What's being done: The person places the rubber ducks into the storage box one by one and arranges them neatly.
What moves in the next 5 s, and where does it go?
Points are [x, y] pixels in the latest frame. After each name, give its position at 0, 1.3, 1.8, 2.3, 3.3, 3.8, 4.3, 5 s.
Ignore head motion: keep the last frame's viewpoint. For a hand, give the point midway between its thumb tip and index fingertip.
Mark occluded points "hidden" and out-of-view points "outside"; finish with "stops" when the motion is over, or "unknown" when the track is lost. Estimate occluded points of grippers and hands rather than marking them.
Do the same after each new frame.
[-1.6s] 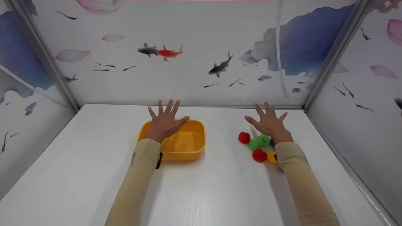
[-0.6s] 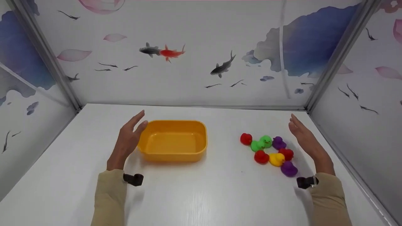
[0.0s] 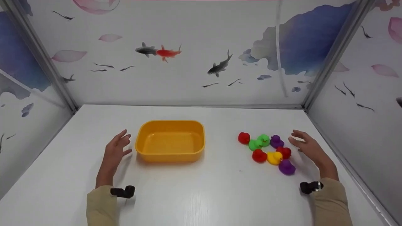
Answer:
red rubber duck: [285, 153] [283, 152] [288, 145] [277, 135] [243, 128] [226, 124] [206, 122] [182, 118]
left hand: [132, 133] [141, 140] stops
right hand: [291, 135] [284, 152] [289, 144] [279, 134] [247, 127] [227, 124] [207, 122] [185, 118]

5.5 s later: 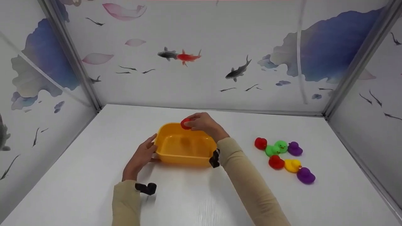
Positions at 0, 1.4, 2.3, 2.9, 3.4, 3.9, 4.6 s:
red rubber duck: [186, 124] [174, 138] stops
right hand: [189, 122] [176, 136] [183, 130] [210, 130] [230, 127] [260, 122] [294, 129]

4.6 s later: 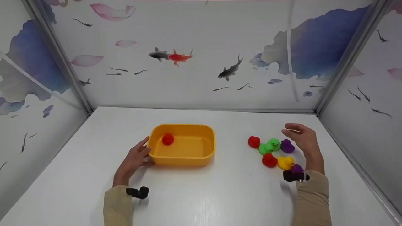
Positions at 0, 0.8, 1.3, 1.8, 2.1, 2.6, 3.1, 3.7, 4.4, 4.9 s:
purple rubber duck: [288, 146] [288, 146] [287, 146] [287, 145] [286, 140] [277, 128] [268, 125] [254, 122] [234, 124] [219, 129]
right hand: [286, 127] [287, 138] [288, 141] [288, 142] [287, 137] [279, 125] [271, 122] [258, 119] [238, 122] [223, 127]

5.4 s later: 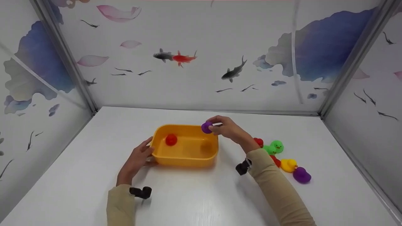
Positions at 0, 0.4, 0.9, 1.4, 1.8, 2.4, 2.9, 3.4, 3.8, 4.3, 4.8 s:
purple rubber duck: [207, 127] [196, 126] [184, 131] [182, 138] stops
right hand: [211, 127] [199, 125] [187, 130] [186, 137] [185, 139] [189, 137] [205, 136] [224, 132] [252, 124] [281, 127] [283, 134]

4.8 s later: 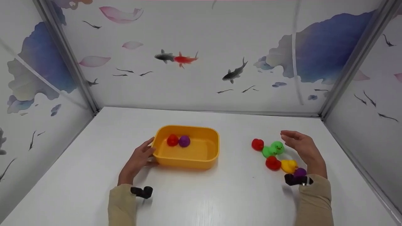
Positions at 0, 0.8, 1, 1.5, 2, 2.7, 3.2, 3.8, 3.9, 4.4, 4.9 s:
green rubber duck: [278, 148] [278, 148] [277, 147] [276, 147] [277, 141] [269, 130] [252, 127] [235, 124] [230, 124] [208, 124] [197, 131]
right hand: [283, 135] [280, 143] [279, 144] [279, 145] [279, 138] [270, 127] [254, 124] [236, 123] [231, 123] [210, 123] [200, 131]

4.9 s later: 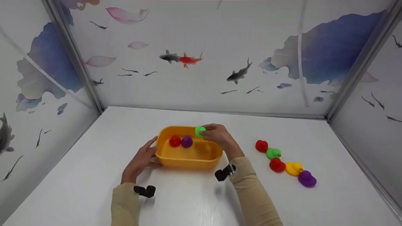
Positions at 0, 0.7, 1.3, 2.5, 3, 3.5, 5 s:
green rubber duck: [200, 132] [199, 142] stops
red rubber duck: [261, 146] [261, 146] [261, 146] [261, 146] [261, 146] [261, 146] [255, 133]
right hand: [203, 131] [200, 141] [200, 139] [260, 133] [271, 136] [267, 141] [260, 132]

